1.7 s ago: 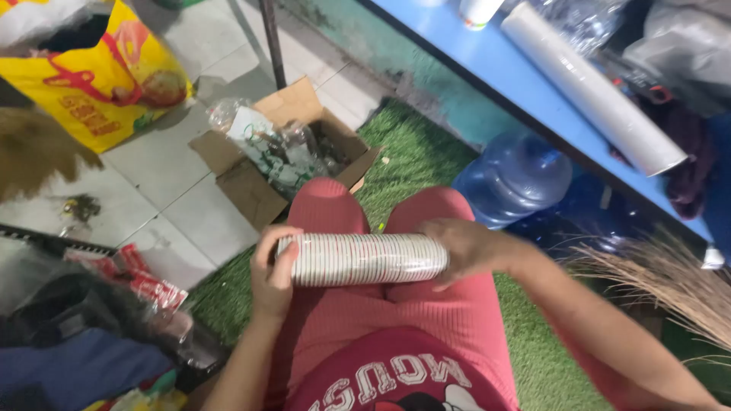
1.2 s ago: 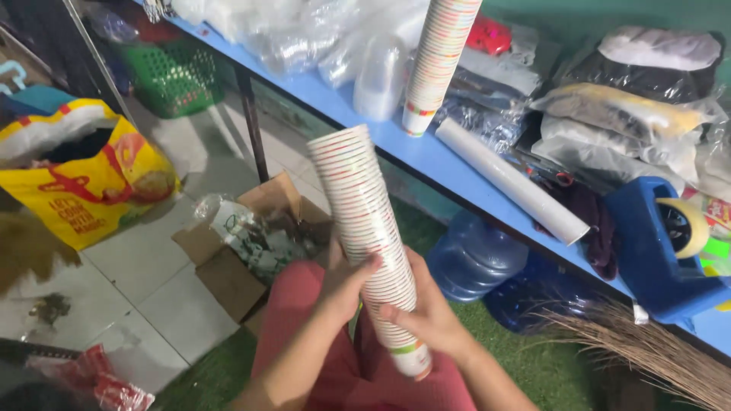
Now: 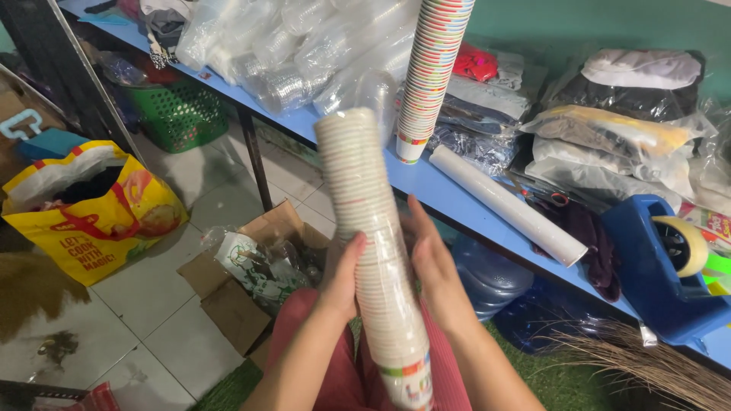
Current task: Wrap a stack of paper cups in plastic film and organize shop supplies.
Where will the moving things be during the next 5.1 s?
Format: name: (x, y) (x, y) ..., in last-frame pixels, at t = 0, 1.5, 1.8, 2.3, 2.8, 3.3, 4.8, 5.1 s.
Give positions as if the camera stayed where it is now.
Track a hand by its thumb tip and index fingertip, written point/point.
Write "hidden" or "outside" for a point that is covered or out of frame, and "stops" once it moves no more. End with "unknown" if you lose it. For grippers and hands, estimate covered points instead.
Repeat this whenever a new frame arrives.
film-wrapped stack of paper cups: (377, 263) (356, 195) (362, 258) (429, 317) (390, 262) (361, 230) (356, 185) (357, 188)
left hand: (362, 236)/(378, 216) (373, 204)/(328, 157) (363, 182)/(319, 119) (446, 367)/(443, 301) (413, 296)/(364, 185) (337, 196)/(367, 201) (370, 228)/(368, 203) (370, 215)/(361, 197)
right hand: (423, 241)/(412, 202) (375, 326)/(392, 265) unknown

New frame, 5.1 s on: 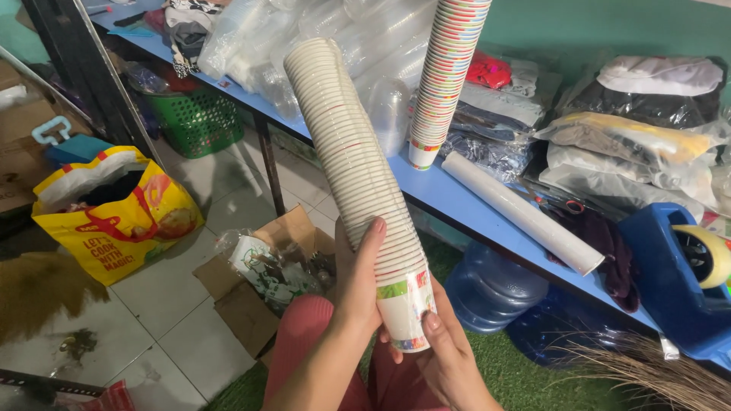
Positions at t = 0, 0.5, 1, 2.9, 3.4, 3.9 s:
film-wrapped stack of paper cups: (363, 196) (363, 196) (322, 188) (441, 331) (410, 331) (351, 285)
left hand: (376, 224)/(367, 206) (386, 224)/(361, 201) (368, 215)/(326, 206) (459, 320)/(451, 242) (425, 282)/(411, 234) (323, 223)/(297, 182)
right hand: (432, 310)/(413, 270) (453, 307)/(407, 279) (404, 316)/(431, 279) unknown

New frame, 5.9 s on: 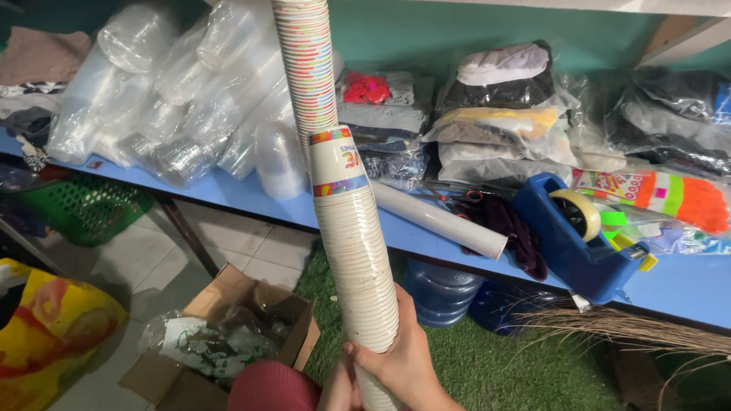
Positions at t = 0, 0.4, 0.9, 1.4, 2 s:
film-wrapped stack of paper cups: (360, 280) (326, 281) (325, 296) (301, 303) (314, 317)
right hand: (349, 346)/(389, 282) (343, 365)/(378, 291) (343, 384)/(372, 301) (333, 399)/(370, 311) (356, 347)/(359, 308)

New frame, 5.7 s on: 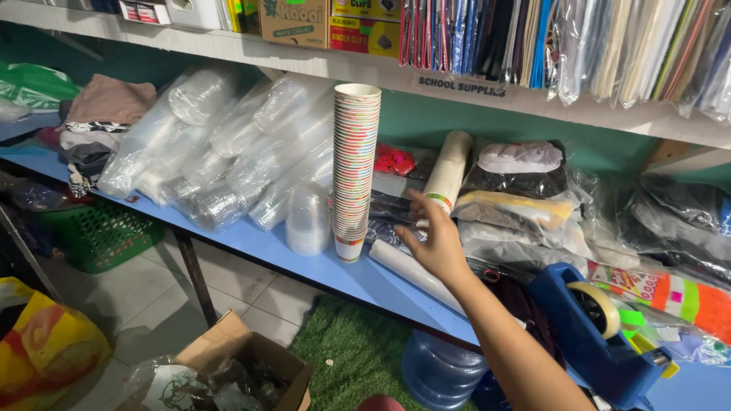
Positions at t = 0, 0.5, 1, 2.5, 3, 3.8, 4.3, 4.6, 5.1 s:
blue tape dispenser: (588, 331) (588, 331) (588, 331) (588, 331) (574, 308) (582, 313) (657, 323) outside outside
right hand: (397, 231)/(411, 191) (346, 150)/(396, 88) (363, 118)/(385, 93) (561, 291)/(566, 276) (582, 339)/(641, 301) (598, 338)/(636, 343) (705, 361)/outside outside outside

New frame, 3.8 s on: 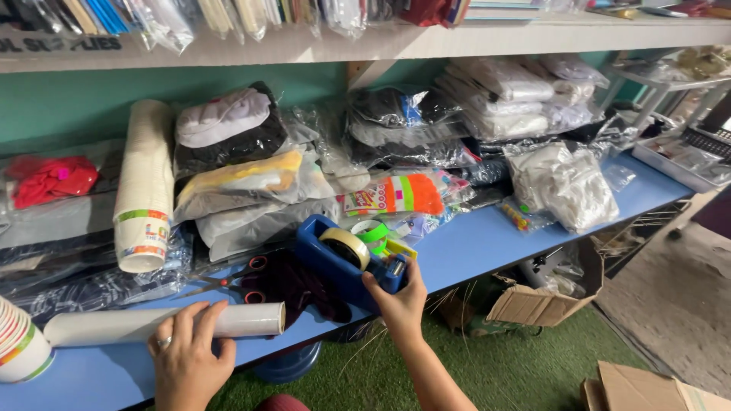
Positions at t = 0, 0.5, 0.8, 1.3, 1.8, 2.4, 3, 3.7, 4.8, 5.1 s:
blue tape dispenser: (346, 260) (395, 242) (512, 227) (500, 234) (495, 239) stops
green tape rolls: (372, 234) (372, 234) (372, 234) (372, 234) (350, 251) (352, 253) (352, 255) (352, 255) (352, 255) (340, 252)
yellow stapler: (399, 250) (399, 250) (399, 250) (399, 250) (399, 250) (391, 255) (382, 260) (410, 263) (444, 258) (444, 258)
blue pen: hidden hidden (388, 277) (388, 277) (388, 277) (388, 277) (388, 277) (388, 277) (388, 277) (329, 276)
right hand: (366, 276)/(392, 259) (431, 256)/(447, 246) (525, 244)/(556, 241) (504, 245)/(541, 247) (360, 272)/(354, 247) (358, 272)/(357, 249) (380, 282)/(393, 241) (419, 287)/(420, 259) (387, 276)/(375, 240) (366, 269)/(353, 248)

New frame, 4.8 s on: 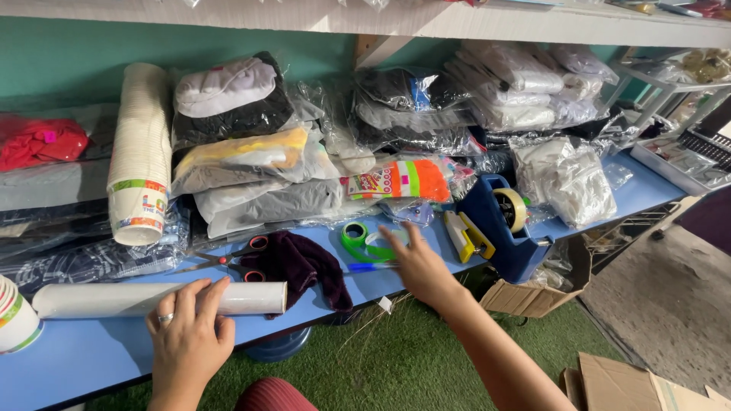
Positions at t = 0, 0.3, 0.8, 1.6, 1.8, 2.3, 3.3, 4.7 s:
green tape rolls: (363, 242) (353, 234) (447, 209) (453, 223) stops
blue pen: (371, 266) (347, 258) (434, 216) (400, 245) stops
red-handled scissors: (233, 261) (233, 261) (233, 261) (233, 261) (233, 261) (230, 264) (543, 195) hidden
dark purple cloth: (300, 267) (300, 267) (300, 267) (300, 267) (300, 267) (300, 267) (300, 267) (263, 261)
right hand: (394, 261)/(385, 223) (373, 252)/(361, 231) (455, 225)/(458, 211) (423, 256)/(423, 248) (362, 242)/(364, 235) (248, 265)/(246, 254) (546, 214)/(548, 204) (274, 271)/(268, 262)

